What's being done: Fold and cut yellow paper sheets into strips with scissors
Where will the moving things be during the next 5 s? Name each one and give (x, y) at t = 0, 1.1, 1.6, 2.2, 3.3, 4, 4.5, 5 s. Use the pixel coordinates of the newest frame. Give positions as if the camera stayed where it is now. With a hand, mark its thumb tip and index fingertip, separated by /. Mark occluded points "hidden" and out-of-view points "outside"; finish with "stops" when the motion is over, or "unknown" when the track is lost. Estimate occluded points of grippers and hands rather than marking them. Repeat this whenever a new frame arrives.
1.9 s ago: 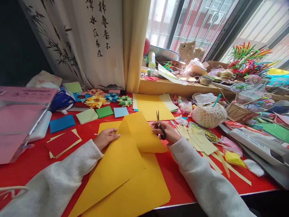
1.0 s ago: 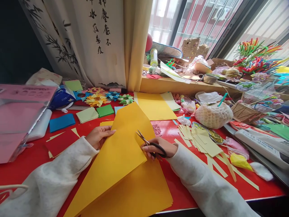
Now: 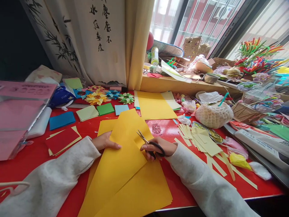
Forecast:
black-handled scissors: (149, 145) (148, 149) (147, 149) (146, 149) (145, 149) stops
left hand: (122, 146)/(127, 134) (123, 145)/(129, 135) (125, 141)/(129, 135) (128, 140)/(129, 136) (126, 139)/(128, 136) (127, 141)/(130, 138) (127, 141)/(129, 139) (128, 144)/(131, 141)
right hand: (142, 147)/(141, 152) (141, 153)/(148, 159) (139, 154)/(147, 158) (138, 155)/(147, 158) (137, 155)/(148, 157) (136, 154)/(147, 156) (135, 155)/(146, 157) (136, 155)/(143, 157)

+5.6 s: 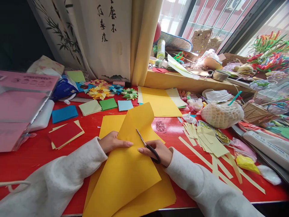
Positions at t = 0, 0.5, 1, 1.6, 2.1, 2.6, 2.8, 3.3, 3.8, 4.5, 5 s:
black-handled scissors: (148, 146) (147, 146) (148, 146) (151, 143) (162, 127) (167, 122) (168, 124) (151, 147) (149, 149) (146, 146) (145, 147)
folded yellow paper sheet: (128, 162) (130, 165) (131, 167) (128, 160) (129, 170) (127, 168) (127, 168) (128, 165) (128, 166) (130, 170) (130, 172)
left hand: (134, 144)/(137, 140) (134, 147)/(139, 143) (135, 150)/(140, 145) (131, 140)/(136, 135) (134, 156)/(143, 148) (131, 135)/(133, 135) (131, 135)/(132, 134) (131, 134)/(134, 132) (131, 133)/(134, 132) (135, 137)/(138, 137) (134, 137)/(137, 138)
right hand: (140, 151)/(143, 155) (140, 152)/(146, 155) (139, 151)/(148, 154) (145, 147)/(145, 148) (152, 132)/(149, 123) (159, 123)/(160, 117) (159, 126)/(157, 123) (144, 152)/(147, 159) (139, 152)/(148, 160) (136, 150)/(145, 156) (136, 151)/(141, 155)

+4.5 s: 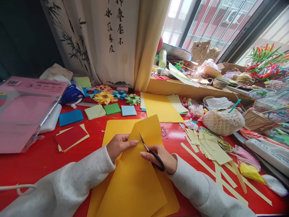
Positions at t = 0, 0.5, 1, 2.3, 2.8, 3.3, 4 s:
black-handled scissors: (149, 151) (149, 152) (148, 152) (148, 151) (148, 148) (166, 128) (170, 133)
folded yellow paper sheet: (135, 175) (134, 176) (134, 176) (135, 180) (135, 180) (116, 177) (115, 174)
left hand: (139, 142)/(142, 142) (139, 141)/(141, 143) (140, 142)/(142, 144) (143, 151)/(145, 153) (142, 150)/(144, 152) (126, 136)/(122, 139) (122, 133)/(122, 129)
right hand: (141, 154)/(149, 161) (141, 155)/(144, 160) (141, 155)/(144, 160) (140, 155)/(148, 159) (141, 151)/(146, 158) (165, 132)/(169, 123) (156, 149)/(162, 143)

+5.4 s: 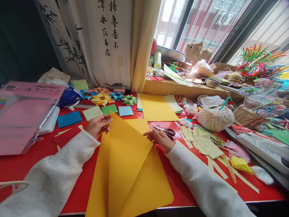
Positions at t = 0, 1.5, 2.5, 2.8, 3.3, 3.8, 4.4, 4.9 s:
folded yellow paper sheet: (124, 158) (141, 151) (135, 158) (139, 150) (136, 133) (137, 136) (135, 133) (137, 133)
left hand: (113, 121)/(112, 117) (124, 135)/(129, 130) (113, 147)/(118, 153) (121, 147)/(120, 150) (120, 133)/(115, 137) (120, 134)/(117, 137) (115, 123)/(115, 116) (118, 130)/(116, 121)
right hand: (152, 129)/(144, 136) (152, 131)/(148, 132) (155, 130)/(157, 132) (156, 129)/(155, 130) (159, 125)/(156, 124) (158, 125)/(155, 128) (160, 125)/(156, 122) (160, 125)/(158, 123)

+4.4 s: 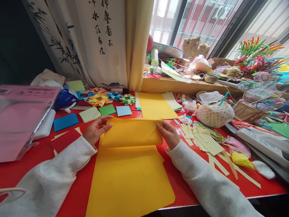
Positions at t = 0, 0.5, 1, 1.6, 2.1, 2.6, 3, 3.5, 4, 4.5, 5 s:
folded yellow paper sheet: (133, 133) (135, 133) (134, 135) (134, 135) (134, 136) (134, 136) (134, 136) (133, 135) (133, 135) (134, 141) (134, 141)
left hand: (112, 124)/(112, 117) (115, 131)/(113, 122) (115, 127)/(113, 123) (114, 126)/(112, 124) (114, 126)/(112, 124) (114, 127)/(112, 124) (114, 127)/(113, 124) (113, 126)/(111, 123) (113, 125)/(112, 123) (112, 134)/(120, 134) (117, 135)/(120, 134)
right hand: (158, 124)/(154, 121) (159, 124)/(157, 122) (158, 125)/(155, 124) (157, 125)/(155, 124) (158, 125)/(157, 128) (158, 125)/(159, 130) (158, 126)/(157, 128) (158, 125)/(155, 124) (160, 124)/(156, 124) (154, 128)/(153, 133) (153, 130)/(153, 134)

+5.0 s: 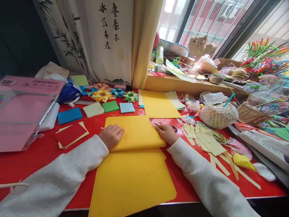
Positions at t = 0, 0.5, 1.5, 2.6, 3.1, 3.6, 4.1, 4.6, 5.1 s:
folded yellow paper sheet: (136, 138) (136, 138) (135, 139) (136, 139) (136, 140) (135, 138) (136, 145) (138, 146) (139, 132)
left hand: (120, 131)/(124, 130) (122, 134)/(125, 131) (125, 142)/(125, 131) (148, 169)/(149, 151) (113, 175)/(106, 156) (122, 127)/(119, 121) (123, 142)/(119, 135) (122, 135)/(121, 130) (118, 121)/(115, 116)
right hand: (156, 127)/(156, 132) (156, 127)/(156, 132) (135, 183)/(133, 151) (166, 171)/(161, 149) (167, 160)/(161, 151) (151, 135)/(154, 123) (152, 134)/(154, 122) (153, 131)/(158, 120) (161, 124)/(158, 122)

